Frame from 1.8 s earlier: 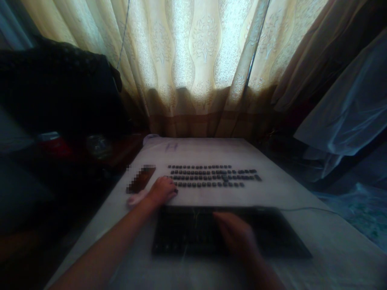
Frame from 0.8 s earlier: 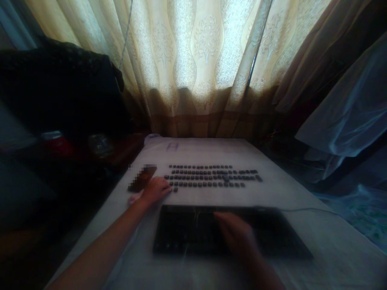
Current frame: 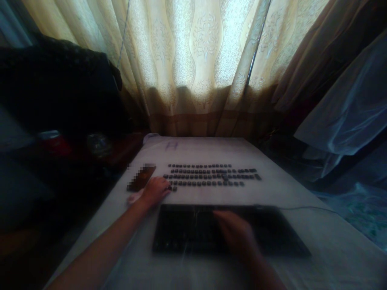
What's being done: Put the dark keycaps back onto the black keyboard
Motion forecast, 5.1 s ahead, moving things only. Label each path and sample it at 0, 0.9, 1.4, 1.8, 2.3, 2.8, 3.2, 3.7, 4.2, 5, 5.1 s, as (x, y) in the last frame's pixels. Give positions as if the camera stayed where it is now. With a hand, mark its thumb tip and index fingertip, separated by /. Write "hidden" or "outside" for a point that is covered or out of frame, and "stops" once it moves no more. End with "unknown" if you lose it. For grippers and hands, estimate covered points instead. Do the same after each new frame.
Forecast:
wire keycap puller with black handle: (197, 219) (196, 219) (209, 207) (211, 206) (195, 221) (189, 225) (187, 225) (194, 216) (197, 215) (204, 212) (208, 213)
left hand: (168, 190)/(170, 188) (160, 203)/(163, 201) (159, 205)/(163, 202) (161, 206)/(164, 204) (163, 206)/(165, 204) (163, 207)/(165, 204) (163, 207)/(165, 204) (164, 207)/(165, 204) (187, 237)/(186, 227) (180, 230)/(184, 225) (180, 231)/(183, 225)
right hand: (221, 218)/(211, 215) (196, 223)/(191, 223) (205, 212)/(199, 210) (203, 212)/(203, 213) (191, 226)/(188, 228) (187, 233)/(181, 235) (185, 233)/(181, 237) (190, 221)/(189, 226) (189, 221)/(188, 226) (206, 217)/(200, 209) (211, 216)/(205, 211)

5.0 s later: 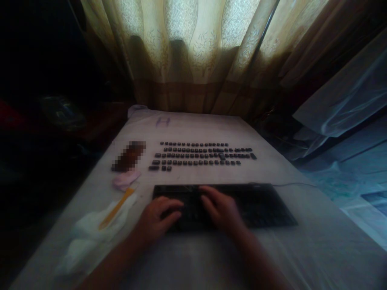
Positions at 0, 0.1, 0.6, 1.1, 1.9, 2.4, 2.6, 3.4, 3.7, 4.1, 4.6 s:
wire keycap puller with black handle: (204, 193) (207, 193) (200, 199) (187, 205) (191, 185) (194, 176) (194, 173) (222, 192) (221, 186) (212, 193) (198, 205)
small dark keycap: (181, 209) (181, 209) (180, 209) (181, 207) (174, 170) stops
left hand: (177, 212)/(181, 206) (177, 213)/(180, 206) (177, 212)/(180, 205) (177, 211)/(181, 203) (160, 194)/(164, 192) stops
right hand: (205, 198)/(199, 190) (210, 196)/(203, 191) (201, 200)/(196, 195) (187, 209)/(181, 204) (177, 171)/(177, 168) (177, 170)/(177, 166) (187, 168)/(186, 168) (223, 197)/(217, 190) (223, 192)/(218, 191) (202, 199)/(203, 198) (191, 211)/(187, 214)

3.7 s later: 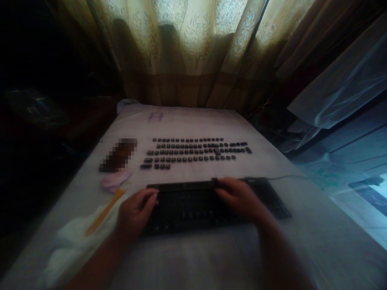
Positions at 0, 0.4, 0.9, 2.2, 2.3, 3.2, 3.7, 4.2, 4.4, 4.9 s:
wire keycap puller with black handle: (216, 184) (206, 191) (192, 205) (203, 188) (201, 188) (202, 191) (184, 206) (178, 207) (176, 204) (172, 204)
small dark keycap: hidden hidden hidden (189, 210) (188, 209) (181, 217) (173, 210) (172, 208) (169, 205) (167, 206)
left hand: (154, 196)/(156, 193) (154, 197)/(156, 194) (154, 196)/(157, 194) (162, 201)/(166, 193) (164, 204)/(168, 196) (175, 218)/(174, 214) (170, 213)/(172, 205) (166, 211)/(170, 202) (165, 210)/(172, 201) (166, 210)/(165, 204)
right hand: (218, 190)/(213, 188) (196, 199)/(196, 197) (185, 212)/(181, 214) (194, 190)/(194, 193) (191, 192)/(191, 196) (193, 195)/(191, 197) (178, 214)/(174, 208) (172, 215)/(171, 207) (174, 209)/(170, 206) (167, 212)/(165, 209)

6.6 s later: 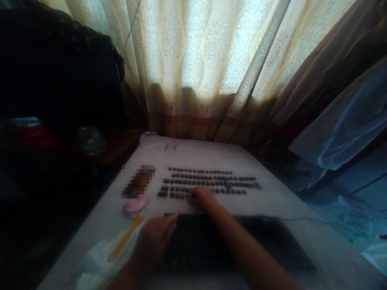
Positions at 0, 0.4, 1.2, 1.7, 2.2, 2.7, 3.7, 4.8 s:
wire keycap puller with black handle: hidden hidden (244, 224) (230, 228) (220, 236) (211, 239) (226, 224) (215, 241)
small dark keycap: hidden hidden hidden hidden hidden hidden (211, 247) (200, 243)
left hand: (173, 225)/(176, 217) (172, 224)/(177, 217) (171, 220)/(173, 213) (172, 220)/(174, 213) (173, 220)/(175, 212) (173, 221)/(175, 213) (174, 220)/(175, 213) (192, 249)/(193, 240)
right hand: (189, 197)/(191, 198) (188, 198)/(190, 199) (240, 209)/(229, 227) (221, 233)/(221, 230) (213, 240)/(210, 240) (207, 249)/(205, 253) (217, 228)/(214, 235) (209, 244)/(205, 238)

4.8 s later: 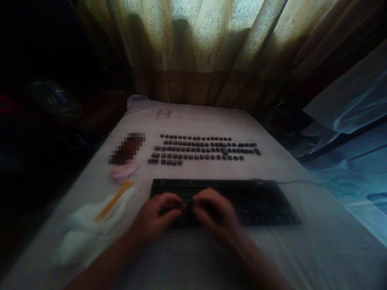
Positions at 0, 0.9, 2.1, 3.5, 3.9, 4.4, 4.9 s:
wire keycap puller with black handle: (201, 205) (197, 184) (195, 163) (212, 190) (207, 199) (204, 200) (209, 197)
small dark keycap: (184, 207) (189, 181) (184, 163) stops
left hand: (178, 211)/(180, 203) (166, 198)/(169, 189) (150, 180)/(152, 175) (154, 182)/(155, 174) (155, 181)/(155, 174) (162, 186)/(163, 177) (162, 186)/(162, 177)
right hand: (194, 207)/(191, 203) (192, 185)/(186, 180) (189, 166)/(186, 160) (205, 203)/(203, 199) (204, 206)/(202, 210) (203, 208)/(200, 212) (206, 203)/(207, 210)

